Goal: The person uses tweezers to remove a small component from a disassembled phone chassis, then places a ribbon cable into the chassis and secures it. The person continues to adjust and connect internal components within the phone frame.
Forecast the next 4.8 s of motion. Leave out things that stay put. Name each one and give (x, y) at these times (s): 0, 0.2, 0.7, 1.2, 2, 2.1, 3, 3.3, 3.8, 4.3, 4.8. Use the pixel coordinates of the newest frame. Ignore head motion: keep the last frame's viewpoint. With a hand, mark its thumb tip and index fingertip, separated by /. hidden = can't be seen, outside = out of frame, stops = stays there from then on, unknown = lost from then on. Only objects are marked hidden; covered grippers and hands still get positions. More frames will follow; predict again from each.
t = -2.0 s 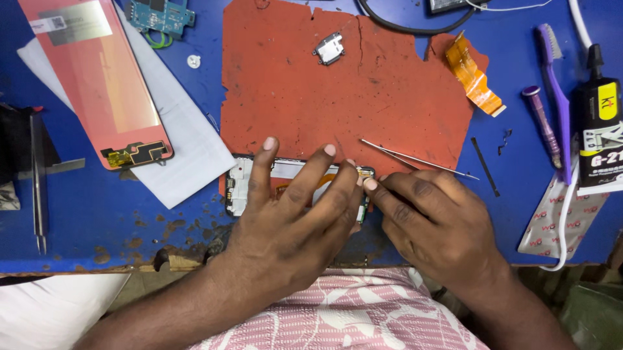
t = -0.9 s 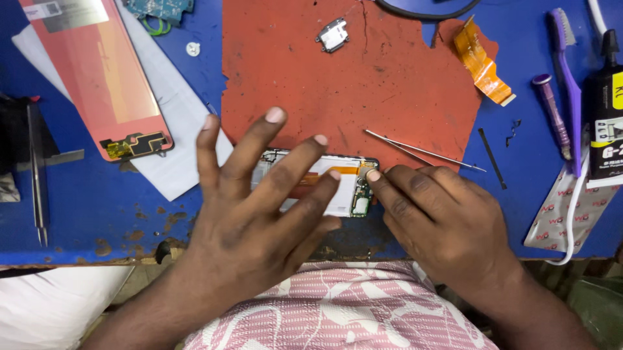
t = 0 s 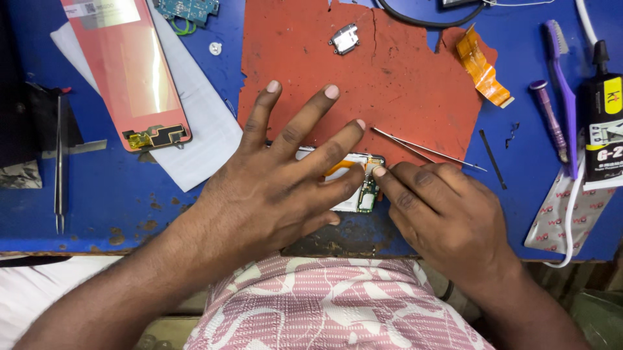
narrow orange ribbon cable: (339, 165) (339, 165) (339, 165) (339, 165) (339, 165) (339, 165) (352, 185) (372, 205) (419, 131) stops
long silver tweezers: (428, 151) (428, 151) (428, 151) (428, 151) (428, 151) (428, 151) (465, 209) (409, 241) (472, 149) outside outside
thin white antenna wire: (521, 5) (521, 5) (521, 5) (521, 5) (521, 5) (521, 5) (521, 5) (521, 5) (521, 5) (548, 1) (546, 98)
left hand: (334, 226)/(358, 174) (330, 225)/(349, 174) (280, 192)/(283, 169) (300, 190)/(305, 158) (268, 181)/(272, 184) (275, 184)/(268, 189) (323, 192)/(319, 173) (357, 224)/(349, 190) (304, 186)/(309, 168) (296, 174)/(302, 165) (303, 187)/(311, 174)
right hand: (392, 198)/(379, 171) (395, 197)/(384, 170) (403, 194)/(398, 176) (430, 182)/(434, 174) (442, 159)/(455, 140) (444, 160)/(456, 141) (413, 189)/(427, 158) (396, 204)/(392, 182) (469, 152)/(487, 102) (591, 7)/outside (584, 59)/(583, 58)

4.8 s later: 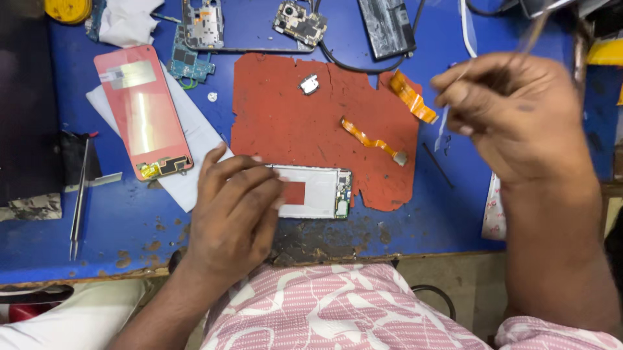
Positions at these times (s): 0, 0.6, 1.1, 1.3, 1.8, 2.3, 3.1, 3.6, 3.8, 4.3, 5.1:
long silver tweezers: (526, 47) (374, 144) (417, 172) (398, 190) (359, 253) (470, 202) (445, 199) (419, 203) (407, 204) (410, 213) (408, 213)
thin white antenna wire: (446, 115) (323, 148) (293, 151) (298, 163) (302, 188) (302, 168) (300, 173) stops
left hand: (279, 196)/(284, 181) (346, 196)/(341, 199) (319, 190)/(320, 190) (323, 192)/(327, 190) (334, 213)/(333, 203) (333, 206)/(333, 210) (332, 194)/(326, 200) (328, 198)/(324, 201) (327, 198)/(324, 201) (329, 197)/(325, 199) (331, 199)/(321, 204)
right hand: (456, 86)/(456, 86) (342, 167)/(338, 149) (373, 189)/(370, 176) (358, 206)/(355, 193) (357, 205)/(355, 194) (454, 196)/(424, 197) (399, 209)/(407, 209) (385, 209)/(389, 196) (381, 208)/(391, 200) (381, 208)/(399, 203) (378, 210)/(397, 205)

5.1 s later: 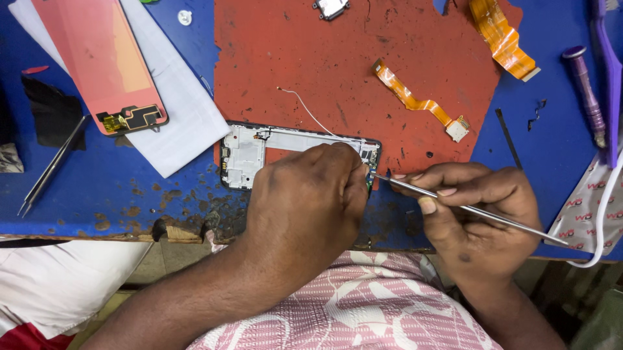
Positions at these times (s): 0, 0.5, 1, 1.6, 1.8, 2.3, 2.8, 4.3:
long silver tweezers: (471, 209) (472, 208) (473, 208) (470, 210) (469, 210) (465, 221) (465, 226) (461, 228)
right hand: (426, 198)/(457, 195) (427, 198)/(458, 196) (429, 197)/(460, 195) (424, 199)/(455, 197) (424, 200)/(454, 197) (419, 203)/(446, 195) (417, 205)/(442, 199) (412, 205)/(440, 201)

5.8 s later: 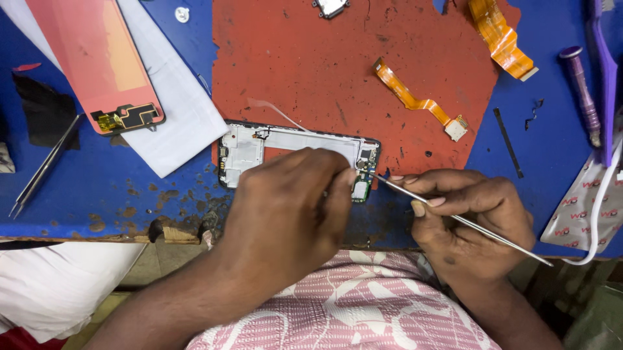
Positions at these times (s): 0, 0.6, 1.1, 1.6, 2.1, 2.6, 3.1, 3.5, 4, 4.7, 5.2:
long silver tweezers: (463, 221) (460, 219) (466, 221) (462, 200) (465, 190) (404, 236) (392, 209) (388, 208) (390, 209) stops
left hand: (344, 180)/(338, 186) (331, 213)/(349, 181) (335, 211)/(356, 174) (337, 211)/(357, 172) (338, 213)/(355, 175) (332, 217)/(353, 174) (328, 215)/(347, 175) (307, 187)/(316, 154) (329, 156)/(334, 143) (317, 169)/(328, 143) (303, 164)/(306, 138)
right hand: (416, 203)/(447, 199) (416, 199)/(444, 196) (422, 202)/(450, 197) (423, 190)/(448, 188) (426, 179)/(453, 175) (396, 194)/(384, 167) (378, 189)/(363, 157) (384, 187)/(363, 156) (385, 186)/(362, 158) (381, 185)/(368, 161) (385, 190)/(369, 161)

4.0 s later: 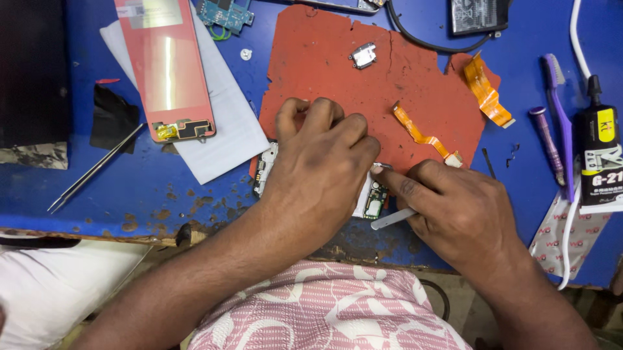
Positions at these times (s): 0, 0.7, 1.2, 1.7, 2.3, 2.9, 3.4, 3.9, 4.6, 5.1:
long silver tweezers: (402, 215) (401, 217) (403, 217) (403, 215) (403, 216) (399, 217) (441, 214) (397, 218) stops
left hand: (358, 167)/(363, 157) (349, 175)/(360, 155) (341, 169)/(348, 148) (329, 178)/(347, 173) (325, 181)/(346, 163) (363, 171)/(362, 164) (370, 166)/(369, 160) (361, 165)/(356, 162) (328, 158)/(323, 154) (319, 163)/(331, 133)
right hand: (397, 198)/(381, 172) (394, 196)/(386, 175) (397, 200)/(387, 174) (397, 200)/(386, 173) (396, 200)/(384, 174) (401, 200)/(387, 177) (417, 190)/(409, 166) (393, 198)/(385, 175) (395, 194)/(380, 170) (395, 194)/(381, 169)

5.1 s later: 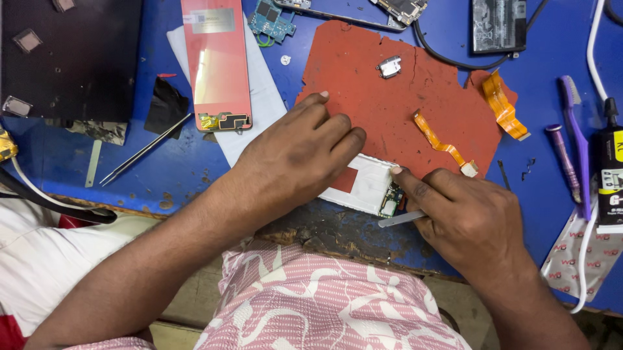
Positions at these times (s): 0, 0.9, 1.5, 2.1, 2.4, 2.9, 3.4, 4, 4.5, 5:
narrow orange ribbon cable: (443, 147) (443, 147) (443, 147) (443, 147) (443, 147) (425, 158) (379, 195) (371, 186) (371, 181) (366, 175)
long silver tweezers: (410, 217) (450, 219) (557, 245) (602, 226) (517, 176) (477, 172) (439, 169) (424, 163) (430, 177) (427, 193)
left hand: (341, 162)/(355, 135) (337, 161)/(363, 141) (352, 170)/(394, 160) (373, 189)/(398, 170) (383, 217)/(396, 182) (381, 225)/(387, 200) (379, 223)/(383, 211) (374, 220)/(380, 211) stops
right hand: (409, 199)/(397, 173) (437, 194)/(425, 165) (518, 208)/(515, 195) (545, 198)/(550, 198) (489, 176)/(498, 164) (467, 177)/(489, 176) (416, 184)/(410, 174) (403, 181)/(398, 170) (404, 183)/(394, 172) (414, 194)/(402, 179)

